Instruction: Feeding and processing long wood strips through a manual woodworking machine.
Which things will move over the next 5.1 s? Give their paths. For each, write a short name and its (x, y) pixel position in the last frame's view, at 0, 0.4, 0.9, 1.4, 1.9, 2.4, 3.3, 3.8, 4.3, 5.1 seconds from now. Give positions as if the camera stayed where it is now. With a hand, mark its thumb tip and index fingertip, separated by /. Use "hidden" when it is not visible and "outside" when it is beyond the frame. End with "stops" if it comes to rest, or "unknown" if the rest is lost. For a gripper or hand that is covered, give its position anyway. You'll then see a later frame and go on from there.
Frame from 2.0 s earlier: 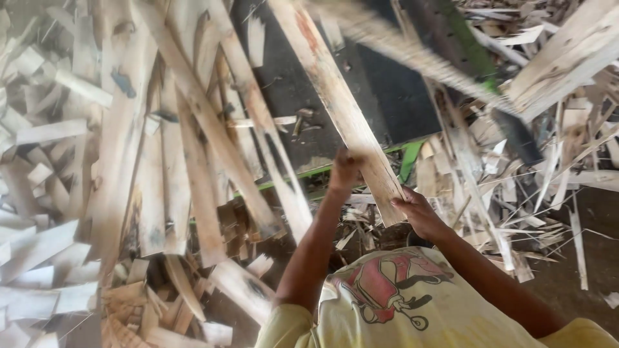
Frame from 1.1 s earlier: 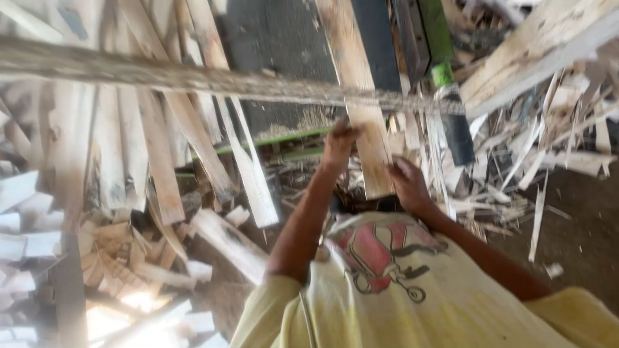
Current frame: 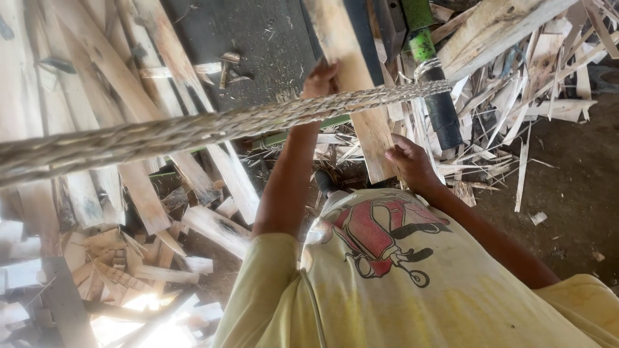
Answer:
wood strip with reddish stain: (343, 53) (286, 45) (204, 111) (191, 103) (193, 121) (140, 138) outside outside stops
narrow pale wood strip with dark knot: (121, 82) (121, 82) (121, 82) (121, 82) (121, 82) (121, 82) (121, 82) (121, 82) (61, 118) (143, 56)
green cutter blade lever with black handle: (416, 15) (416, 15) (392, 14) (362, 14) (358, 43) (365, 22) hidden hidden hidden (267, 30)
braided rope: (232, 124) (232, 124) (191, 162) (156, 178) (168, 186) (233, 109) hidden hidden hidden (13, 218)
left hand: (330, 66)/(335, 66) (275, 48)/(276, 41) (238, 89)/(243, 95) (256, 77)/(261, 80) (251, 86)/(259, 87) (235, 100)/(239, 105) (85, 256)/(98, 249) (189, 201)/(189, 196) (171, 214)/(177, 206) (169, 92)/(148, 76)
right hand: (388, 152)/(387, 137) (408, 137)/(404, 122) (422, 128)/(425, 91) (397, 148)/(415, 88) (387, 158)/(409, 118) (414, 117)/(405, 109) (95, 228)/(90, 205) (217, 207)/(214, 187) (168, 201)/(180, 162) (196, 201)/(199, 181)

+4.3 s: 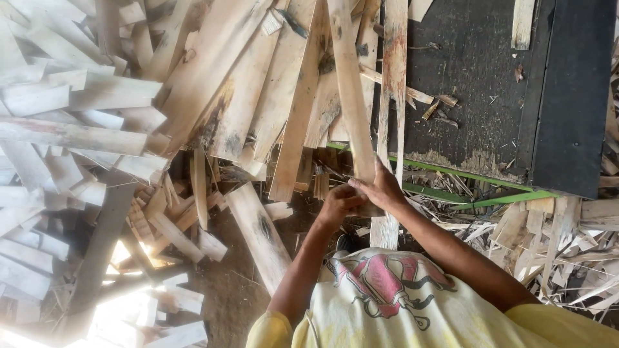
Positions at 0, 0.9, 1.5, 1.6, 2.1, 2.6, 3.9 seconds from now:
narrow pale wood strip with dark knot: (346, 63) (403, 61) (359, 124) (357, 128) (345, 127) (348, 97) (400, 93)
braided rope: hidden outside outside outside outside outside (563, 163)
left hand: (361, 195)/(363, 191) (434, 99)/(423, 77) (355, 158)/(351, 158) (379, 150)/(374, 151) (398, 119)/(391, 121) (412, 104)/(401, 100) (415, 94)/(416, 86)
right hand: (352, 181)/(379, 155) (420, 202)/(408, 184) (558, 229)/(533, 222) (599, 239)/(568, 230) outside outside (617, 244)/outside

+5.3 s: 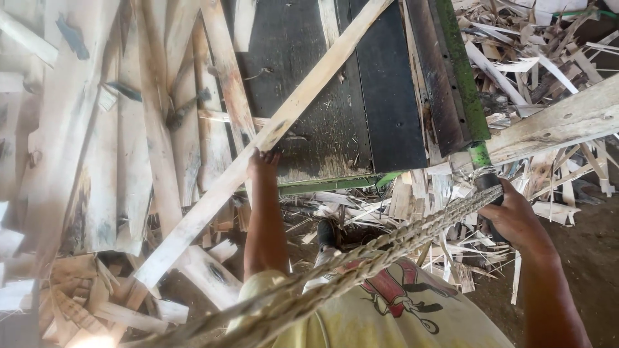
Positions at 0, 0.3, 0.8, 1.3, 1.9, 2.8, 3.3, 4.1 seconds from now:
narrow pale wood strip with dark knot: (266, 140) (261, 137) (248, 137) (263, 117) (245, 117) (279, 163) (112, 199) hidden
wood strip with long split: (232, 87) (232, 87) (232, 87) (232, 87) (232, 87) (232, 87) (232, 87) (247, 77)
green cutter blade lever with black handle: (464, 87) (453, 95) (454, 92) (518, 80) (478, 108) (293, 292) stops
braided rope: (343, 271) (383, 281) (371, 272) (329, 256) (269, 258) (366, 67) stops
left hand: (254, 148)/(264, 147) (259, 150)/(266, 150) (253, 140)/(245, 139) (275, 121)/(267, 119) (278, 124)/(273, 122) (281, 173)/(277, 170) (118, 252)/(129, 236) (285, 200)/(286, 192)
right hand: (478, 208)/(486, 182) (479, 203)/(487, 180) (479, 210)/(487, 183) (458, 209)/(467, 188) (429, 215)/(439, 201) (408, 213)/(410, 210) (260, 194)/(253, 168) (324, 209)/(320, 205)

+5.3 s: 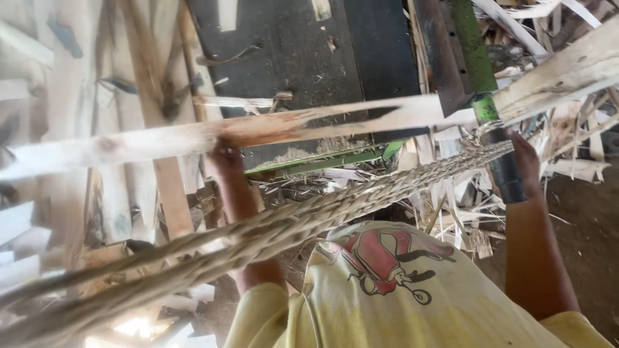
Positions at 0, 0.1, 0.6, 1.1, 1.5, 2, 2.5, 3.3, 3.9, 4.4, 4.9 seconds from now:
wood strip with long split: (237, 132) (231, 132) (231, 133) (281, 113) (297, 106) (275, 104) (324, 102) (298, 89) (303, 74) (282, 117) (183, 164)
green cutter blade lever with black handle: (472, 53) (471, 45) (488, 18) (465, 31) (505, 10) (441, 49) (455, 39) (491, 22) (453, 47) (454, 6) hidden
braided rope: (271, 227) (273, 232) (333, 227) (334, 233) (409, 237) (321, 236) (314, 235) (500, 226) (385, 239) outside hidden
left hand: (220, 134)/(221, 135) (246, 129)/(241, 128) (241, 122)/(247, 123) (294, 105)/(302, 106) (316, 100)/(321, 102) (303, 96)/(306, 98) (305, 112)/(303, 107) (276, 84)/(278, 81) (276, 102)/(277, 103) (295, 141)/(289, 137) (170, 201)/(165, 198)
right hand: (507, 132)/(497, 124) (526, 131)/(497, 125) (478, 165)/(483, 136) (469, 166)/(478, 137) (516, 150)/(519, 125) (450, 173)/(462, 158) (463, 170)/(477, 146) (507, 153)/(514, 138) (462, 170)/(474, 163) (389, 188)/(387, 180) (285, 187)/(286, 184)

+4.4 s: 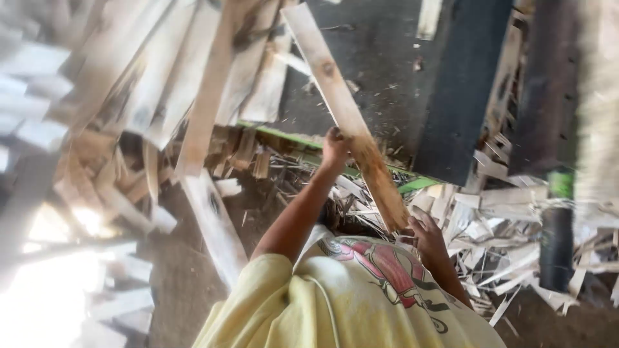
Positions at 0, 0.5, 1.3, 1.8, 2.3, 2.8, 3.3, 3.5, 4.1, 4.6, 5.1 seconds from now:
wood strip with long split: (343, 111) (214, 100) hidden hidden hidden hidden hidden hidden hidden hidden hidden
tan wood strip with dark edge: (213, 77) (213, 77) (224, 16) (264, 14) (315, 64) (314, 60) (323, 73) (317, 67) (303, 59) (289, 66) (336, 79)
left hand: (349, 136)/(344, 129) (221, 121)/(217, 115) (202, 134)/(209, 128) (178, 106)/(177, 99) (221, 121)/(224, 115) (268, 147)/(278, 138) (294, 56)/(296, 52) (294, 34)/(300, 33) (285, 38)/(291, 40) (276, 25)/(280, 19) (308, 117)/(310, 101)
right hand: (412, 219)/(410, 212) (321, 169)/(322, 166) (210, 114)/(232, 100) (260, 66)/(279, 60) (296, 118)/(317, 116) (292, 116)/(307, 112) (315, 144)/(329, 130) (328, 165)/(336, 154) (324, 169)/(323, 167) (303, 158)/(327, 136) (321, 142)/(326, 144)

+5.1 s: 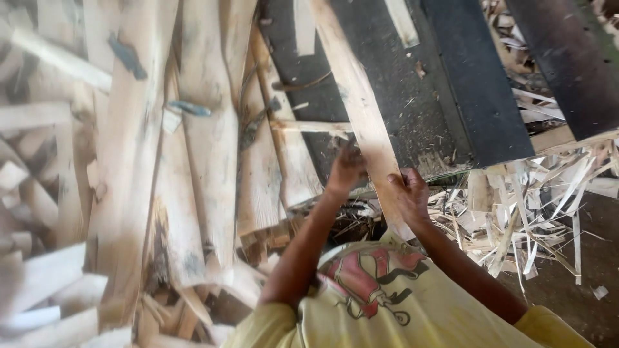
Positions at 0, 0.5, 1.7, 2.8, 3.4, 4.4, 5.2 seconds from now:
tan wood strip with dark edge: (363, 106) (426, 95) (351, 138) (489, 61) (426, 74) (482, 64) (498, 45)
green cutter blade lever with black handle: (575, 48) (575, 48) (575, 48) outside (585, 49) outside outside
braided rope: hidden hidden hidden (413, 145) (382, 251) (494, 253) (497, 253)
left hand: (366, 161)/(352, 143) (387, 215)/(372, 179) (236, 246)/(236, 218) (391, 72)/(387, 73) (373, 100)/(366, 100) (489, 117)/(476, 115) (499, 90)/(498, 91)
right hand: (389, 176)/(393, 174) (418, 152)/(407, 159) (342, 148)/(346, 140) outside (550, 182)/(556, 162) outside (587, 168)/(589, 153)

